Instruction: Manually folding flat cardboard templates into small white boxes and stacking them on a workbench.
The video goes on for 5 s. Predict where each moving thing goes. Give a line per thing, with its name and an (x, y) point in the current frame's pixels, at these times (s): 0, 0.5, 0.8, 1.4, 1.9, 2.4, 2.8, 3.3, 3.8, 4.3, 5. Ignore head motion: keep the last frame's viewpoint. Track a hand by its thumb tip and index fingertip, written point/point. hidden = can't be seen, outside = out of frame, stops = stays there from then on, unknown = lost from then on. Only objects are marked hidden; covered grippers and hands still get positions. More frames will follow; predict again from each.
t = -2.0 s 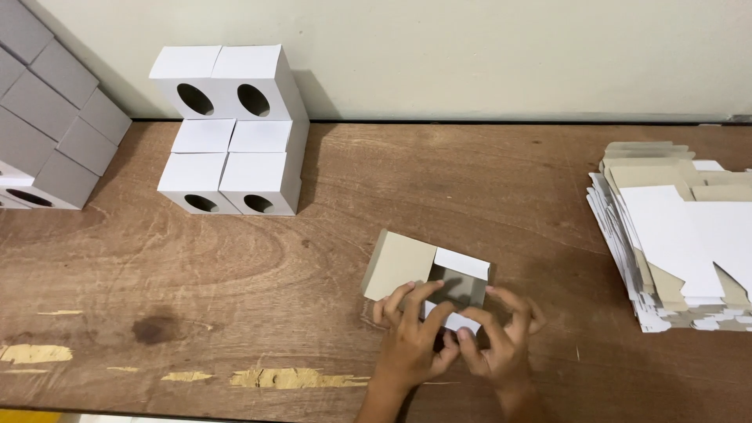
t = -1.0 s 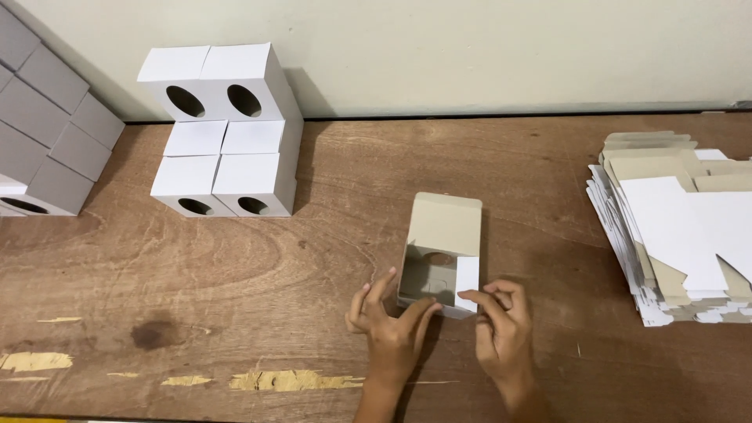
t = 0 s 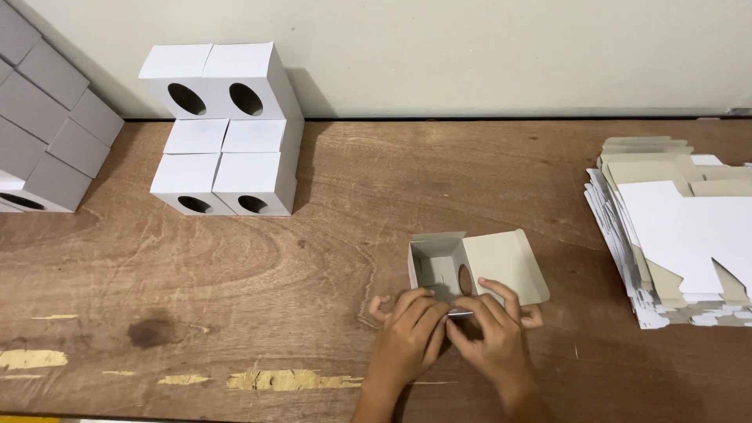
small white cardboard box with round hole: (447, 273) (445, 273) (449, 271) (449, 271) (449, 290) (446, 286) (443, 286) (440, 285) (434, 285) (432, 284) (440, 281)
left hand: (441, 318)/(446, 310) (432, 321)/(436, 321) (436, 312)/(434, 308) (441, 322)/(437, 313) (436, 332)/(434, 331) (429, 329)/(430, 329) (435, 329)/(435, 327) (435, 326)/(435, 324) (437, 327)/(439, 327) (432, 325)/(432, 327) (431, 323)/(429, 324)
right hand: (448, 315)/(456, 311) (441, 320)/(454, 303) (446, 312)/(467, 308) (473, 317)/(448, 309) (448, 336)/(448, 332) (447, 331)/(449, 323) (450, 329)/(454, 327) (445, 329)/(452, 322) (443, 329)/(451, 326) (441, 328)/(449, 321) (457, 321)/(456, 319)

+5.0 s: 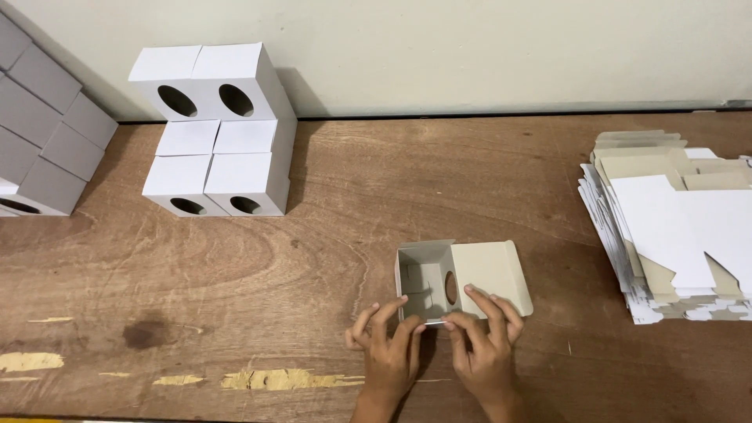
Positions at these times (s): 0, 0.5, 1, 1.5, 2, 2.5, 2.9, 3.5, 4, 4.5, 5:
small white cardboard box with round hole: (431, 281) (434, 283) (434, 282) (432, 284) (423, 299) (427, 326) (425, 338) (424, 348) (433, 349) (440, 353) (440, 355)
left hand: (421, 323)/(421, 324) (427, 327)/(423, 328) (424, 325)/(422, 327) (430, 326)/(428, 325) (425, 354)/(412, 324) (397, 332)/(402, 306) (396, 336)/(403, 321) (399, 285)/(399, 254) (411, 297)/(399, 262) (438, 302)/(431, 297) (429, 306)/(422, 312)
right hand: (447, 321)/(447, 319) (442, 327)/(442, 321) (438, 331)/(439, 318) (437, 328)/(440, 320) (432, 332)/(428, 329) (455, 332)/(444, 323) (456, 340)/(453, 313) (455, 313)/(496, 263) (452, 296)/(449, 265) (431, 308)/(443, 279) (434, 305)/(438, 302)

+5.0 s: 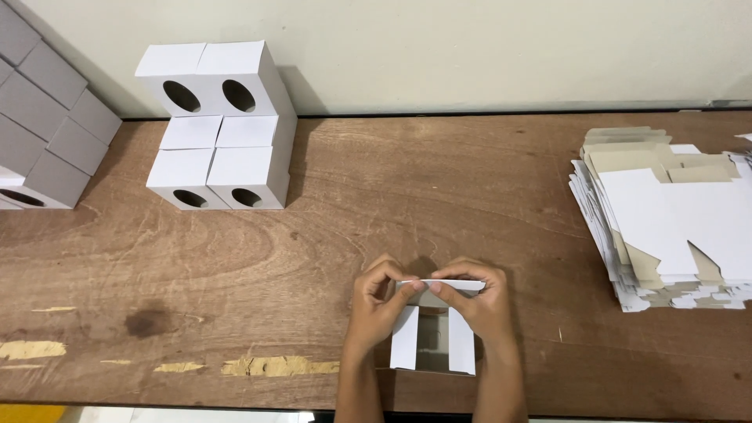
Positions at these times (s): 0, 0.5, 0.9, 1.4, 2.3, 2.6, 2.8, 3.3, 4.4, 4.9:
small white cardboard box with round hole: (434, 329) (433, 328) (429, 326) (430, 326) (425, 323) (429, 324) (429, 324) (430, 317) (432, 319) (428, 313)
right hand: (428, 283)/(432, 280) (424, 287)/(430, 281) (428, 286)/(436, 285) (432, 286)/(438, 286) (446, 276)/(449, 278) (436, 284)/(440, 287) (434, 286)/(439, 288) (438, 278)/(443, 280) (423, 291)/(434, 291) (425, 279)/(432, 278)

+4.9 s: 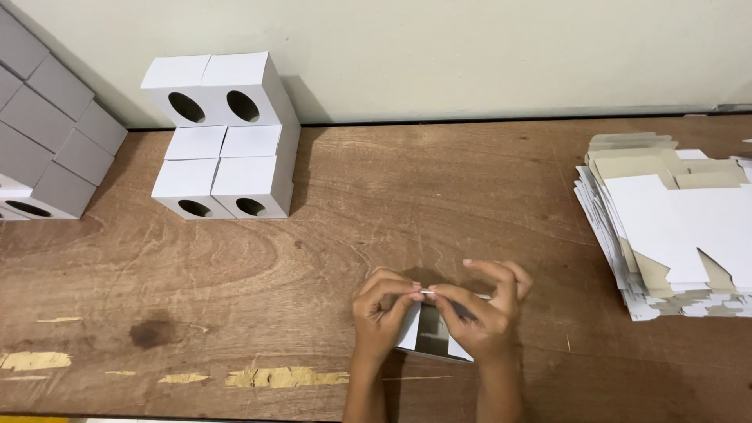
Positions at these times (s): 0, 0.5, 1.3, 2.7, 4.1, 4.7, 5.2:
small white cardboard box with round hole: (434, 324) (433, 325) (435, 320) (429, 315) (426, 325) (421, 351) (422, 354)
left hand: (421, 292)/(419, 292) (422, 296)/(420, 292) (412, 303)/(402, 291) (401, 345)/(394, 336) (399, 333)/(406, 327) (407, 346)/(408, 338) (411, 350)/(414, 344)
right hand: (430, 290)/(438, 289) (424, 294)/(432, 290) (441, 321)/(446, 298) (464, 336)/(462, 333) (467, 347)/(461, 343) (418, 344)/(419, 342) (417, 347)/(422, 344)

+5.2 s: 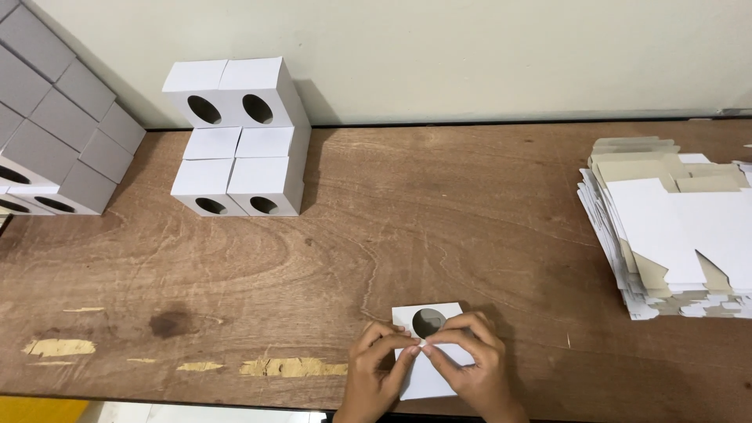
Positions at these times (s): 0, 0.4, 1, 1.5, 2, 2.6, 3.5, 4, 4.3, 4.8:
small white cardboard box with round hole: (428, 350) (430, 350) (436, 350) (448, 349) (453, 346) (445, 336) (445, 307) (372, 308) (184, 253) (111, 150)
left hand: (417, 346)/(420, 341) (418, 342)/(421, 340) (432, 342)/(437, 340) (445, 342)/(447, 344) (453, 343)/(451, 326) (456, 385)/(423, 303) (406, 335)/(390, 286) (350, 320)/(356, 283) (227, 252)/(243, 220) (127, 150)/(144, 141)
right hand: (423, 343)/(427, 341) (436, 341)/(437, 341) (450, 342)/(448, 345) (457, 349)/(452, 341) (467, 344)/(461, 347) (463, 349)/(455, 308) (463, 329)/(471, 293) (416, 321)/(432, 271) (300, 253)/(323, 195) (177, 155)/(201, 102)

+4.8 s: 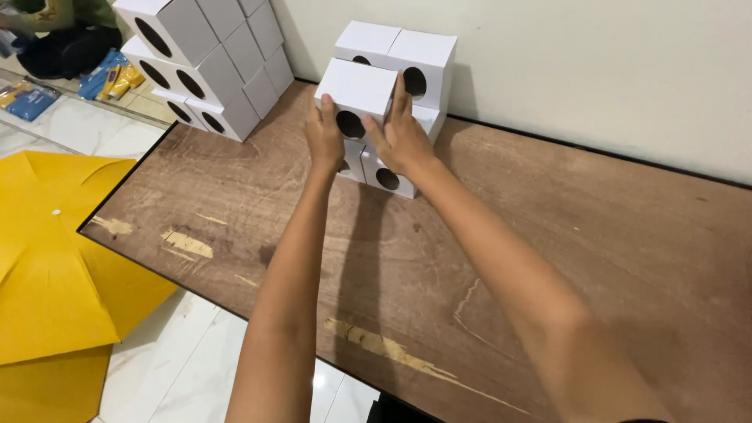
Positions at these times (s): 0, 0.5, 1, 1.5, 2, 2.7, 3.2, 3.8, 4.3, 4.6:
small white cardboard box with round hole: (356, 100) (358, 88) (358, 86) (363, 85) (368, 85) (448, 172) stops
left hand: (325, 96)/(334, 91) (332, 78)/(334, 77) (339, 88)/(335, 91) (348, 101)/(315, 81) (351, 102)/(319, 84) (464, 235)/(450, 206) (739, 385)/(701, 306) outside outside outside
right hand: (363, 115)/(403, 71) (367, 128)/(394, 65) (370, 132)/(389, 72) (373, 129)/(394, 77) (378, 130)/(393, 79) (457, 280)/(463, 225) (714, 401)/(739, 357) outside outside outside

